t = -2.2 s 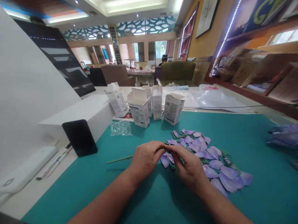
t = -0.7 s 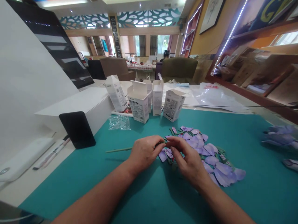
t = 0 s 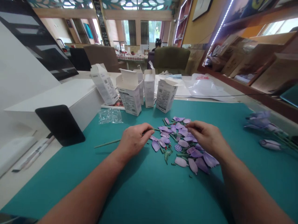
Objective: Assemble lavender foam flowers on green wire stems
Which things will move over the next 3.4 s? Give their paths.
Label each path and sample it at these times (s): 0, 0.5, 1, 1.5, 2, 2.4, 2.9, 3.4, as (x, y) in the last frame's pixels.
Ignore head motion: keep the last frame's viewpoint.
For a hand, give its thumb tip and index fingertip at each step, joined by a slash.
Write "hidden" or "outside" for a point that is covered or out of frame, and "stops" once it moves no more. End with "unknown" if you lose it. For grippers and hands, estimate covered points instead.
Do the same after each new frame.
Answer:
right hand: (189, 128)/(185, 128) (195, 138)/(191, 140) (183, 136)/(175, 135) (200, 126)/(193, 124) (197, 139)/(193, 142) (188, 144)/(186, 145) (197, 136)/(194, 138) (189, 143)/(187, 145)

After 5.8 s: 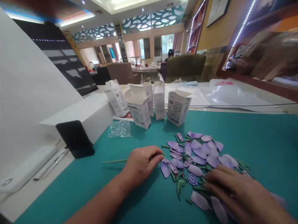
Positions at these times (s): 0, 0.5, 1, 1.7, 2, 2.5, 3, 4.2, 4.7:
long green flower stem: (123, 161) (124, 160) (125, 160) (126, 164) (127, 164) (127, 165) (128, 165) (129, 165) (131, 165)
left hand: (162, 156)/(164, 159) (163, 157)/(164, 160) (164, 157)/(165, 160) (172, 170)/(173, 170) (173, 171)/(174, 170) (174, 173)/(173, 172) (174, 175)/(174, 171) (172, 168)/(171, 169) (173, 169)/(170, 169)

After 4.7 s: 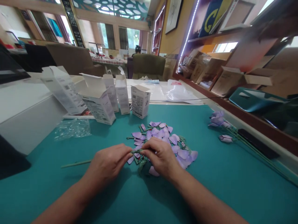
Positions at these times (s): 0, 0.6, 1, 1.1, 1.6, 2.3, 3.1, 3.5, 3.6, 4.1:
long green flower stem: (87, 162) (85, 163) (85, 162) (84, 164) (82, 166) (80, 169) stops
right hand: (142, 151)/(141, 155) (150, 141)/(147, 140) (176, 135)/(174, 136) (174, 138)/(171, 138) (172, 141)/(168, 142) (166, 141)/(163, 142) (164, 156)/(160, 160) (168, 153)/(165, 157) (167, 155)/(164, 160) (165, 153)/(163, 157)

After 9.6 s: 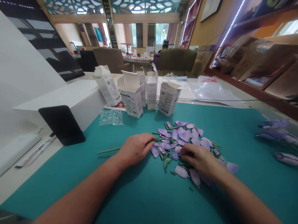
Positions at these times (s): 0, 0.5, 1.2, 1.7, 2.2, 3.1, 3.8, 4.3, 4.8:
short green stem connector: hidden hidden hidden hidden (178, 150) (173, 144) (172, 146) (171, 146) (169, 149)
left hand: (154, 143)/(156, 143) (154, 144)/(156, 143) (155, 145)/(158, 144) (157, 146)/(158, 145) (157, 146)/(158, 145) (161, 149)/(162, 148) (159, 151)/(163, 148) (160, 153)/(165, 141) (162, 153)/(164, 151)
right hand: (185, 156)/(183, 159) (187, 157)/(184, 161) (181, 149)/(178, 153) (177, 149)/(176, 151) (179, 149)/(179, 152) (177, 144)/(174, 147) (175, 145)/(175, 149) (176, 146)/(174, 149) (173, 148)/(171, 151)

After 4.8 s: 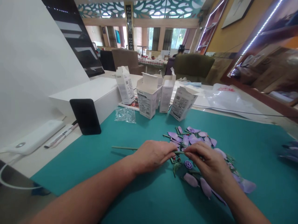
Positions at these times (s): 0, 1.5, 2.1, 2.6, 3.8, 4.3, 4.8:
small green calyx piece: hidden hidden hidden hidden (219, 148) (192, 142) (181, 145)
left hand: (175, 156)/(176, 154) (177, 154)/(173, 157) (176, 154)/(173, 156) (174, 150)/(173, 152) (172, 149)/(174, 147) stops
right hand: (187, 152)/(184, 155) (182, 153)/(183, 158) (180, 153)/(181, 158) (226, 156)/(226, 157) (220, 151)/(218, 148) (193, 142)/(195, 140) (183, 146)/(185, 148)

